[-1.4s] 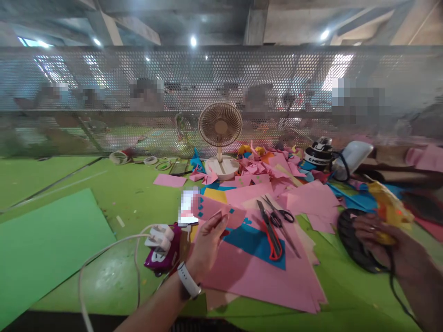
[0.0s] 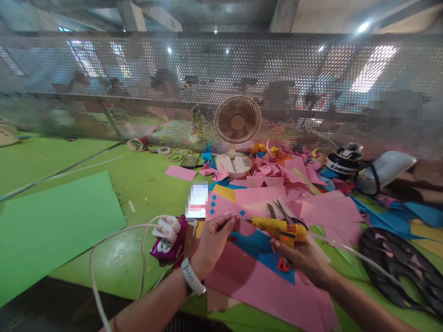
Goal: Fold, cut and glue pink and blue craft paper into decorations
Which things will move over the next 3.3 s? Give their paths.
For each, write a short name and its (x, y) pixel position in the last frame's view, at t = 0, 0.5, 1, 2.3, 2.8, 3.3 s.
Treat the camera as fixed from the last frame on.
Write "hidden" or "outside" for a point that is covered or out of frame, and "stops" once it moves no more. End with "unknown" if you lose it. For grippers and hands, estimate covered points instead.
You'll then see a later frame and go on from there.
yellow hot glue gun: (280, 229) (279, 229) (278, 230) (278, 231) (315, 230) (367, 230)

